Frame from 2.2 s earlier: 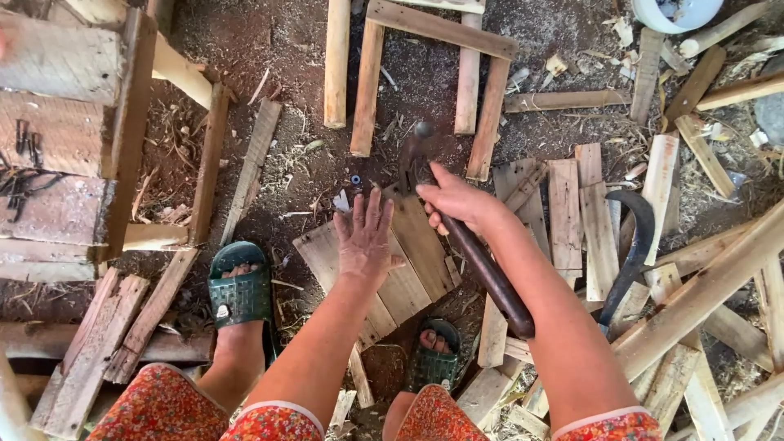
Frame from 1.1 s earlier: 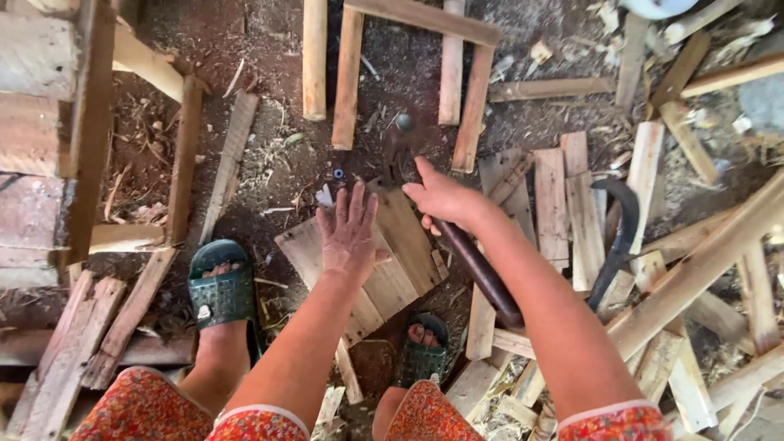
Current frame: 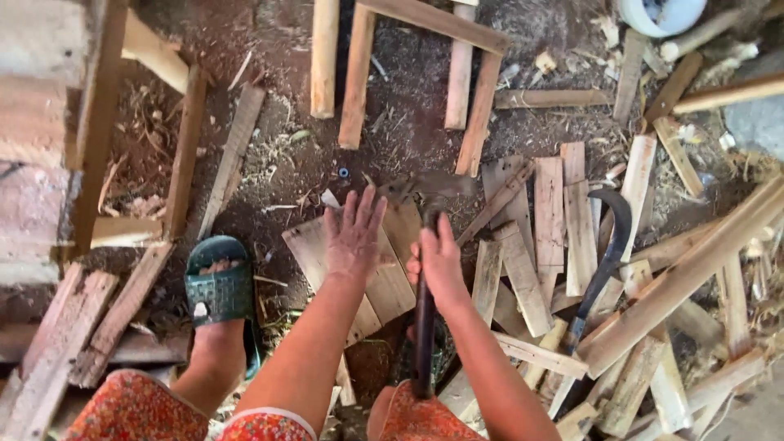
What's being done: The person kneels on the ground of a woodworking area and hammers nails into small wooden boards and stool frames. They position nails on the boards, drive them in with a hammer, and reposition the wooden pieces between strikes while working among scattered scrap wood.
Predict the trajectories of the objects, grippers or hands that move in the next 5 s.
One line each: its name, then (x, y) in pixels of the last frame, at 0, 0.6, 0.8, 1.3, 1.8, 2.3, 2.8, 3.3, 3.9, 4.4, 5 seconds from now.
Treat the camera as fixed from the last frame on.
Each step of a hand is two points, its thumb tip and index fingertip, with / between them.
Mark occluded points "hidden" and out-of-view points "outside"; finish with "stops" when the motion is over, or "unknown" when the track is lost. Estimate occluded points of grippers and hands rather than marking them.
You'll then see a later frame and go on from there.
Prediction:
claw hammer with dark handle: (428, 276) (462, 332) (456, 330) (502, 296) (486, 256) (474, 275) (470, 288) (488, 327) (512, 357) (504, 331) (569, 365)
small dark nail: hidden hidden hidden hidden hidden (417, 198) (417, 198) (425, 227) (436, 266) hidden hidden
left hand: (390, 261)/(381, 199) (395, 223)/(386, 184) (403, 182)/(399, 172) (403, 218)/(374, 176) (406, 231)/(372, 178) (406, 230)/(374, 176) (392, 243)/(381, 181) (390, 238)/(381, 175) (425, 271)/(429, 269) (367, 315)/(367, 310) outside
right hand: (427, 231)/(439, 211) (458, 320)/(467, 291) (442, 325)/(456, 293) (469, 274)/(484, 246) (435, 205)/(448, 178) (432, 230)/(444, 203) (444, 230)/(450, 214) (472, 266)/(469, 247) (475, 322)/(464, 290) (475, 297)/(496, 271) (557, 320)/(568, 287)

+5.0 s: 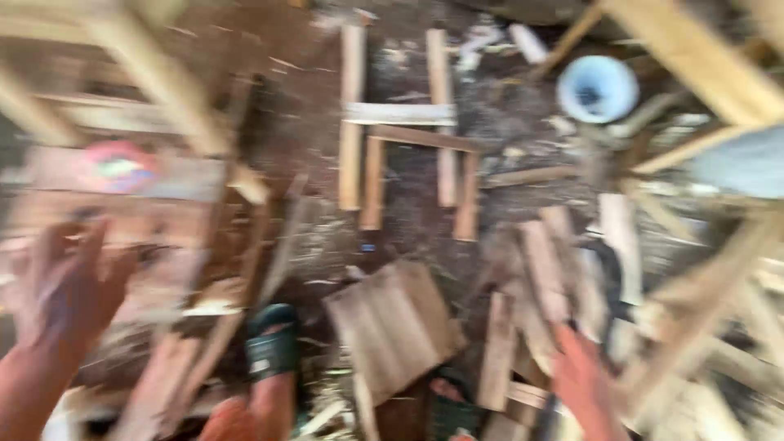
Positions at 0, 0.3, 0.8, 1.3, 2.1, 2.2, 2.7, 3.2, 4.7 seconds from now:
claw hammer with dark handle: (557, 386) (499, 386) stops
square wooden plank seat panel: (392, 328) (392, 328) (357, 297) (354, 297) (352, 319) (354, 321) (357, 346) (372, 328) (362, 335)
left hand: (124, 259)/(102, 225) (288, 356)/(294, 346) (289, 322)/(306, 290) (296, 326)/(308, 302) (300, 356)/(307, 337) (292, 375)/(307, 350) (309, 285)/(310, 280) (318, 352)/(308, 337) (302, 371)/(301, 347)
right hand: (560, 362)/(561, 330) (431, 292)/(430, 270) (417, 317)/(408, 301) (412, 333)/(405, 308) (412, 360)/(405, 359) (417, 380)/(403, 366) (420, 294)/(421, 284) (423, 347)/(433, 334) (441, 360)/(431, 352)

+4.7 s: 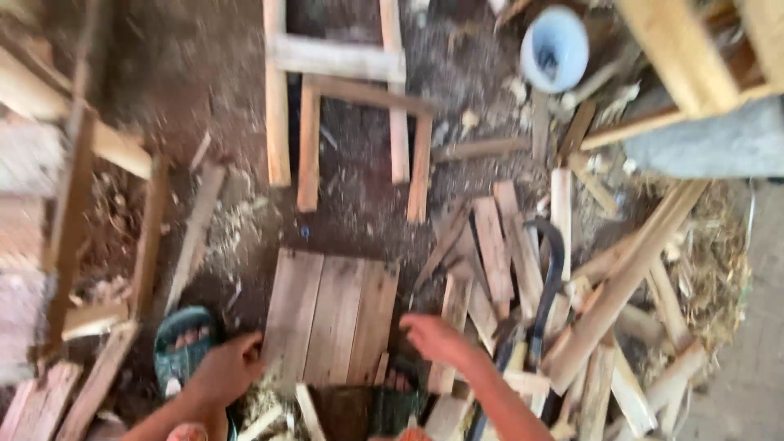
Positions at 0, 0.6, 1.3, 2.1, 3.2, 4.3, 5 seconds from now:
U-shaped wooden frame with two short legs: (369, 97) (372, 95) (358, 197) (358, 297) (342, 279) (351, 298) (337, 280)
left hand: (263, 365)/(258, 337) (260, 359)/(263, 341) (256, 250)/(235, 200) (285, 305)/(278, 274) (284, 328)/(275, 316) (272, 328)/(271, 331) (263, 339)/(234, 305)
right hand: (414, 339)/(403, 331) (411, 199)/(427, 179) (425, 307)/(436, 256) (419, 342)/(416, 323) (403, 346)/(417, 311) (381, 430)/(397, 404) (378, 387)/(389, 382)

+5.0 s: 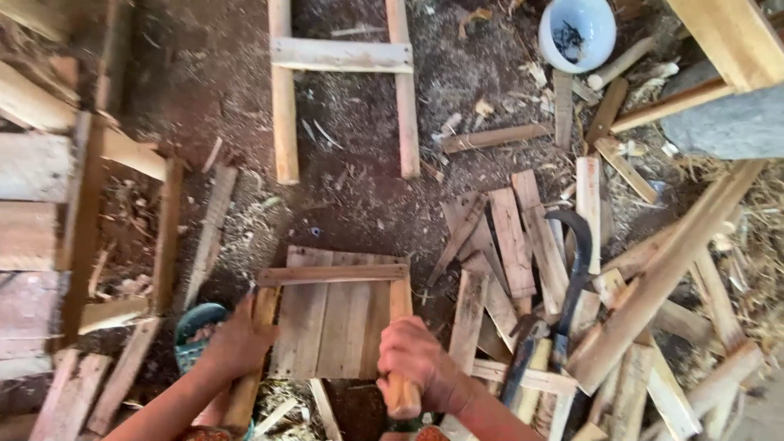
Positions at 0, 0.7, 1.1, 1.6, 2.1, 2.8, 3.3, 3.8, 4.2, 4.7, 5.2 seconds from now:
claw hammer with dark handle: (516, 374) (524, 377) (527, 376) (446, 354) (454, 346) (405, 353) (397, 350) (392, 348) (487, 360) (465, 347) (437, 330)
U-shaped wooden frame with two short legs: (332, 273) (360, 259) (363, 288) (359, 286) (355, 277) (355, 287) (346, 283) (345, 277) (345, 274) (341, 279) (340, 282)
left hand: (273, 331)/(247, 298) (283, 347)/(283, 302) (302, 370)/(306, 355) (294, 357)/(302, 355) (292, 338)/(290, 337) (282, 353)/(288, 347) (273, 351)/(286, 338) (271, 344)/(285, 339) (272, 336)/(280, 332) (273, 334)/(280, 336) (271, 339)/(281, 342)
right hand: (377, 380)/(388, 375) (517, 381)/(540, 360) (519, 381)/(533, 358) (438, 376)/(435, 349) (439, 366)/(436, 355) (391, 365)/(391, 351) (386, 360)/(386, 346) (397, 372)/(393, 355) (466, 388)/(445, 376) (445, 370)/(435, 326) (430, 355)/(422, 338)

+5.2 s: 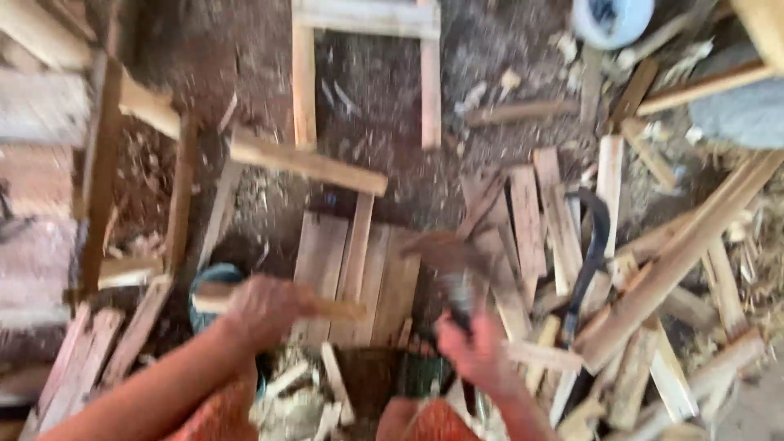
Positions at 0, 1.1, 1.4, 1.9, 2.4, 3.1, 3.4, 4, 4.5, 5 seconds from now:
claw hammer with dark handle: (461, 306) (494, 319) (551, 309) (459, 318) (508, 290) (448, 267) (406, 263) (390, 273) (539, 263) (501, 306)
U-shaped wooden frame with two short legs: (358, 251) (390, 222) (379, 271) (372, 275) (393, 233) (392, 217) (408, 208) (399, 209) (380, 204) (384, 202)
left hand: (287, 303)/(297, 307) (313, 306)/(329, 289) (312, 351)/(315, 343) (301, 229)/(302, 191) (322, 286)/(303, 275) (342, 281)/(325, 267) (350, 274)/(330, 263) (344, 273)/(331, 268) (332, 275)/(321, 277) (313, 295)/(299, 267)
right hand: (450, 330)/(442, 313) (473, 335)/(478, 322) (518, 337)/(524, 281) (440, 326)/(443, 296) (483, 298)/(494, 260) (433, 250)/(455, 218) (380, 244)/(398, 226) (372, 242)/(389, 217) (518, 269)/(551, 232) (451, 296)/(457, 266)

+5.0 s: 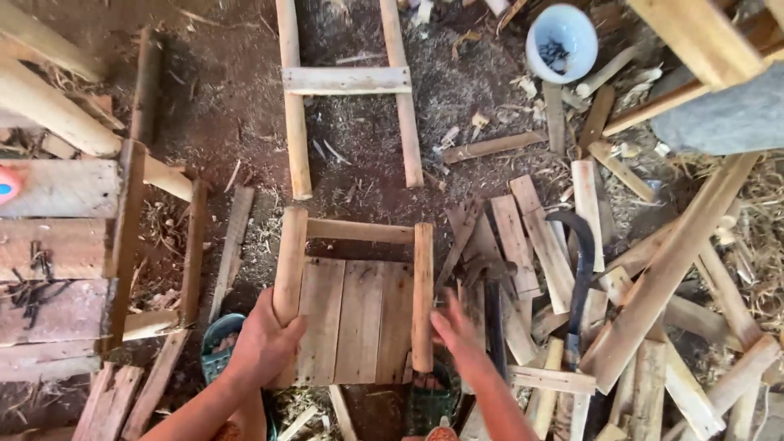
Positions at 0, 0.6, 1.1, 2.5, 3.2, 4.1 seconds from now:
U-shaped wooden frame with two short legs: (360, 232) (372, 217) (382, 223) (361, 308) (363, 348) (358, 371)
left hand: (300, 321)/(289, 298) (308, 326)/(305, 318) (303, 331)/(306, 311) outside/(19, 422) (229, 379)/(236, 333) (418, 431)/(392, 434)
right hand: (435, 315)/(441, 287) (416, 306)/(417, 294) (421, 321)/(424, 310) (439, 356)/(455, 327) (433, 408)/(448, 385) (430, 425)/(450, 397)

